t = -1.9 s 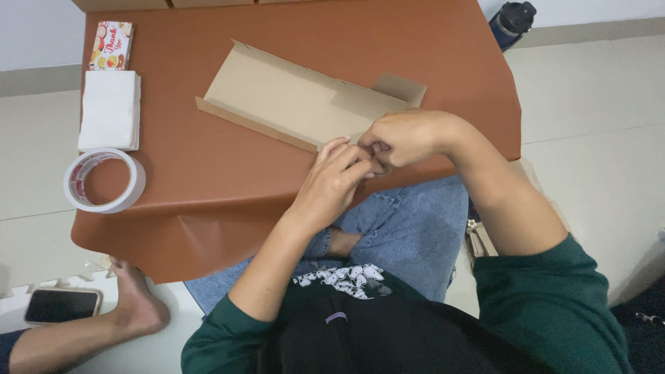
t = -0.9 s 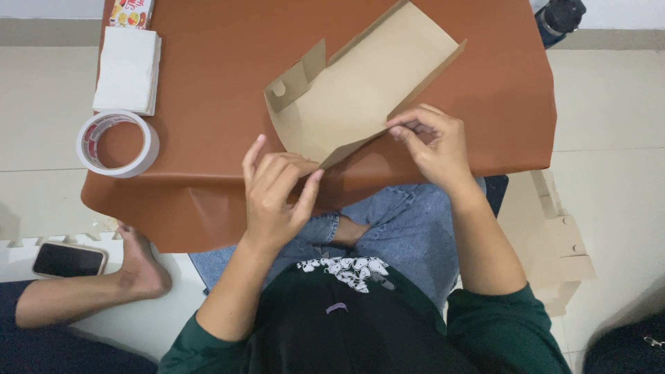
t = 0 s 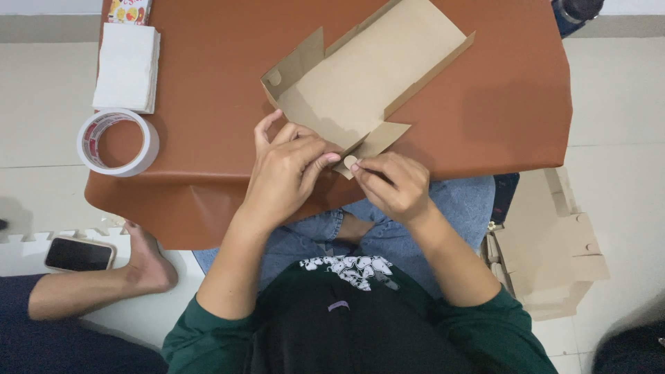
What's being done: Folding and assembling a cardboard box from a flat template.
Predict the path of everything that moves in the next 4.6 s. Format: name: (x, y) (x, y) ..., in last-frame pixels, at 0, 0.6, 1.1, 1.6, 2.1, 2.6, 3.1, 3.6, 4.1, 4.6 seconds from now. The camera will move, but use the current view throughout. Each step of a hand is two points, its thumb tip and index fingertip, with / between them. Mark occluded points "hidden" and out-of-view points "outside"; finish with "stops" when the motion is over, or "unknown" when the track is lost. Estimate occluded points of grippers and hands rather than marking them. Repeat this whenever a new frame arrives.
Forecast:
brown cardboard box with hinged lid: (362, 83) (368, 81) (369, 77) (373, 77) (371, 78) (381, 74) (351, 75) (350, 73) (363, 84) (361, 83)
left hand: (340, 156)/(333, 160) (342, 154)/(338, 155) (351, 165)/(342, 155) (334, 162)/(334, 161) (315, 147)/(312, 140) (347, 133)/(346, 134) (346, 130)/(345, 131) (360, 127)/(361, 131) (360, 141)/(358, 152) (359, 138)/(356, 148)
right hand: (355, 163)/(360, 176) (352, 165)/(351, 176) (345, 150)/(352, 162) (343, 150)/(344, 151) (412, 120)/(407, 95) (412, 118)/(416, 113) (374, 118)/(378, 113) (374, 118)/(366, 119) (373, 126)/(362, 129) (372, 127)/(361, 129)

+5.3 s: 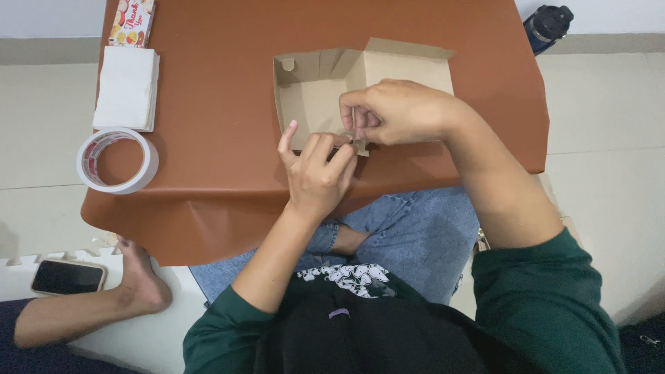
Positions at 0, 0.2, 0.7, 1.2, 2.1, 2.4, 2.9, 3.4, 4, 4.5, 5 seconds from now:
brown cardboard box with hinged lid: (362, 93) (361, 92) (360, 89) (351, 99) (335, 104) (333, 102) (332, 106) (335, 106) (333, 103) (333, 105) (339, 106)
left hand: (350, 145)/(347, 157) (352, 151)/(349, 143) (351, 140)/(347, 139) (270, 147)/(288, 136) (333, 148)/(329, 150) (352, 151)/(351, 154) (354, 152)/(348, 152) (356, 155)/(355, 155) (335, 166)/(352, 129) (252, 156)/(256, 158) (276, 173)/(281, 171)
right hand: (365, 133)/(352, 129) (369, 131)/(359, 134) (365, 135)/(354, 133) (391, 127)/(387, 136) (366, 167)/(365, 167) (358, 167)/(364, 165) (358, 173)/(362, 182) (363, 162)/(364, 173) (362, 162)/(362, 154) (364, 158)/(359, 149) (316, 160)/(309, 162)

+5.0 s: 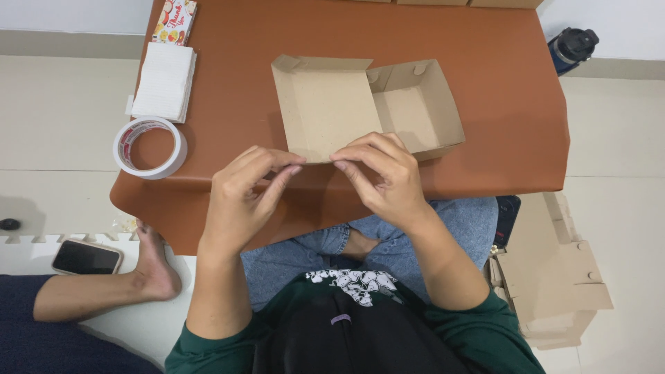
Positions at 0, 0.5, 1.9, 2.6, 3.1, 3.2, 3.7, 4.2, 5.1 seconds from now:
brown cardboard box with hinged lid: (364, 109) (372, 117) (376, 124) (375, 115) (366, 131) (373, 128) (392, 119) stops
left hand: (299, 168)/(304, 167) (316, 165)/(321, 166) (315, 170)/(334, 165) (343, 200)/(336, 158) (310, 181)/(317, 176) (336, 182)/(338, 185) (413, 182)/(393, 182) (400, 185)/(399, 188) (397, 177)/(392, 195)
right hand: (338, 159)/(331, 161) (326, 178)/(324, 177) (331, 181)/(338, 187) (345, 179)/(337, 185) (441, 181)/(431, 196) (479, 146)/(451, 159) (427, 187)/(432, 176) (423, 172)/(426, 163) (424, 188)/(408, 189)

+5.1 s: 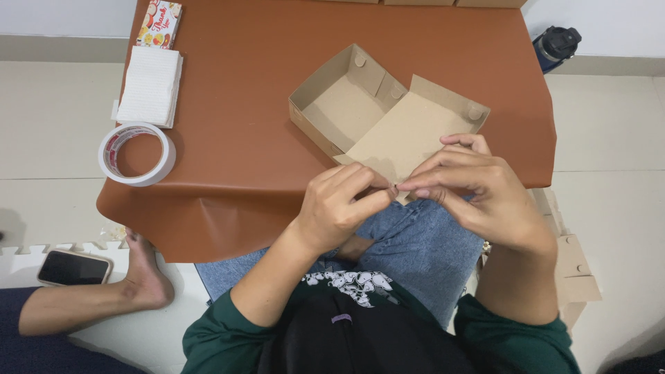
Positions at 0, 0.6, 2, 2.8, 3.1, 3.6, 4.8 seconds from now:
brown cardboard box with hinged lid: (387, 119) (382, 115) (374, 98) (368, 98) (368, 98) (372, 96) (369, 58)
flat cardboard box template: hidden hidden (549, 256) (609, 257) (626, 254) (539, 265) hidden
left hand: (389, 179)/(385, 196) (405, 191)/(400, 181) (397, 159)/(393, 164) (386, 153)/(384, 161) (383, 153)/(383, 163) (402, 172)/(402, 174) (306, 129)/(325, 129)
right hand: (416, 188)/(400, 190) (414, 180)/(399, 183) (542, 291)/(534, 314) (597, 285)/(620, 311) (653, 305)/outside (534, 289)/(529, 300) (428, 26)/outside

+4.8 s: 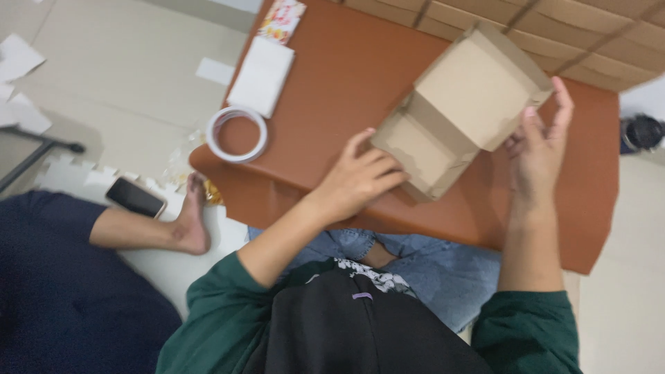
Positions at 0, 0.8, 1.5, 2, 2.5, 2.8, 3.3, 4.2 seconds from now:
brown cardboard box with hinged lid: (459, 114) (456, 111) (456, 111) (456, 111) (456, 111) (456, 111) (453, 112) (424, 153)
white folded paper napkin: (261, 76) (261, 76) (259, 71) (299, 91) (429, 144) (420, 151) stops
left hand: (390, 169)/(406, 175) (224, 107)/(230, 88) (220, 106)/(228, 91) (285, 95)/(276, 84) (389, 126)/(408, 108) (390, 128)/(400, 131) (430, 87)/(423, 67) (373, 121)/(399, 108)
right hand: (527, 108)/(556, 81) (266, 117)/(260, 108) (265, 109)/(262, 108) (352, 99)/(345, 94) (450, 170)/(444, 169) (423, 161)/(431, 175) (517, 129)/(534, 127) (483, 165)/(474, 139)

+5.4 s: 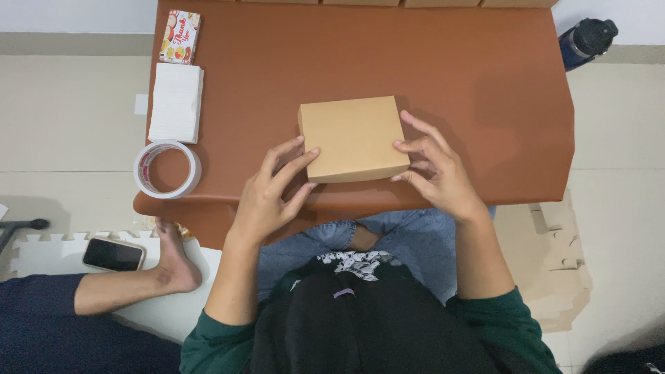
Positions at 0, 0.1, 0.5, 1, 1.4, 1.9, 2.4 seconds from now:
brown cardboard box with hinged lid: (353, 138) (354, 138) (353, 138) (352, 137) (352, 134) (507, 62) outside
left hand: (310, 184)/(318, 154) (311, 184)/(317, 153) (319, 184)/(320, 154) (321, 180)/(321, 151) (320, 176)/(303, 130) (462, 101)/(463, 50) outside
right hand: (393, 174)/(394, 145) (395, 173)/(396, 145) (392, 176)/(399, 146) (402, 164)/(397, 149) (383, 187)/(397, 153) (539, 116)/(578, 77) outside

